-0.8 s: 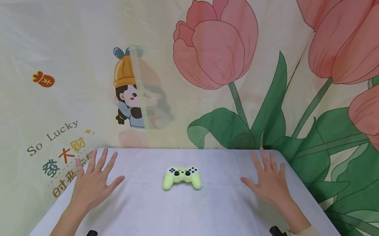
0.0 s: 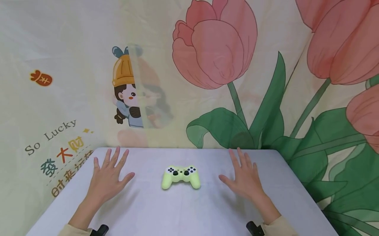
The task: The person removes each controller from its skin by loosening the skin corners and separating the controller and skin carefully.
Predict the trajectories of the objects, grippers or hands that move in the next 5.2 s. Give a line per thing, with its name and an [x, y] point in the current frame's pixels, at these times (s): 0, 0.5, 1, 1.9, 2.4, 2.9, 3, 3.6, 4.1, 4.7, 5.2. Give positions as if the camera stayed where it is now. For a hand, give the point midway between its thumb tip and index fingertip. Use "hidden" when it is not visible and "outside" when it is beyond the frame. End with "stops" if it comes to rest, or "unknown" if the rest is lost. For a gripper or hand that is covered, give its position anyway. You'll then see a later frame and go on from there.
left hand: [129, 163] [142, 164] [153, 163] [164, 169] [167, 172] [170, 174] stops
right hand: [224, 163] [210, 165] [202, 166] [192, 170] [191, 171] [188, 174] [189, 174] [188, 174] [189, 173] [191, 174] [193, 174]

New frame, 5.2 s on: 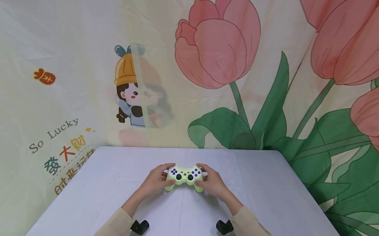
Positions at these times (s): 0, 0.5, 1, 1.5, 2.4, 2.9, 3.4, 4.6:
white game controller: [185, 175] [189, 176] [194, 180] [196, 182] [195, 188] [196, 189] [196, 191] [195, 192]
light green silicone controller skin: [185, 180] [189, 181] [193, 184] [196, 186] [195, 191] [196, 192] [195, 194] [195, 196]
left hand: [173, 174] [177, 175] [181, 177] [183, 178] [182, 183] [183, 185] [184, 187] [186, 188]
right hand: [194, 174] [199, 176] [204, 178] [206, 182] [207, 187] [208, 189] [207, 191] [204, 190]

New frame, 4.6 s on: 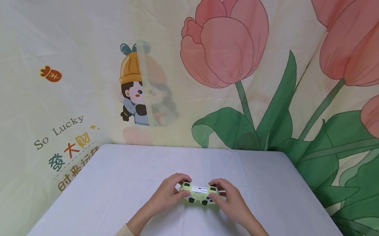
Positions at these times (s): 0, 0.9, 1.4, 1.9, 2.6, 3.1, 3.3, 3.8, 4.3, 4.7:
left hand: [189, 188] [190, 192] [189, 194] stops
right hand: [207, 190] [206, 194] [204, 194] [201, 196] [203, 199] [205, 198] [206, 198] stops

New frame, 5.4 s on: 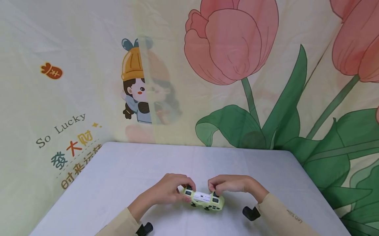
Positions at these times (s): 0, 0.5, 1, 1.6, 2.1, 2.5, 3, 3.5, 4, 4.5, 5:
white game controller: [203, 199] [203, 199] [202, 197] [203, 197] [203, 195] [203, 194] [204, 191] stops
light green silicone controller skin: [202, 203] [202, 203] [202, 201] [202, 200] [202, 199] [202, 198] [203, 195] stops
left hand: [191, 198] [191, 198] [192, 196] [193, 193] [193, 192] [194, 190] [195, 187] [195, 184] stops
right hand: [215, 195] [213, 194] [215, 192] [220, 193] [222, 195] [221, 194] [221, 189] [214, 186] [210, 188] stops

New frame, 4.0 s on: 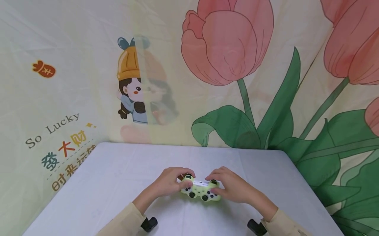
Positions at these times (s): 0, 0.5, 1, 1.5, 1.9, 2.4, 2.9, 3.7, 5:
right hand: [207, 188] [208, 189] [209, 189] [210, 188] [211, 188] [218, 193] [218, 194] [220, 198] [219, 192]

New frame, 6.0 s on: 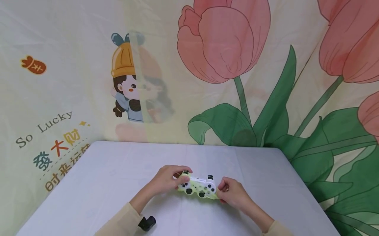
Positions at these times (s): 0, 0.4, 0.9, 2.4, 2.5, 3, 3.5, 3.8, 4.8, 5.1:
white game controller: [197, 185] [197, 184] [197, 184] [202, 189] [204, 189] [205, 192] stops
light green silicone controller skin: [197, 190] [197, 189] [197, 189] [202, 193] [203, 193] [204, 196] stops
left hand: [189, 177] [190, 177] [190, 177] [194, 185] [195, 186] [197, 189] [198, 188] [198, 189] [195, 187] [196, 186]
right hand: [218, 195] [216, 192] [212, 181] [207, 184] [208, 185] [209, 186] [209, 187] stops

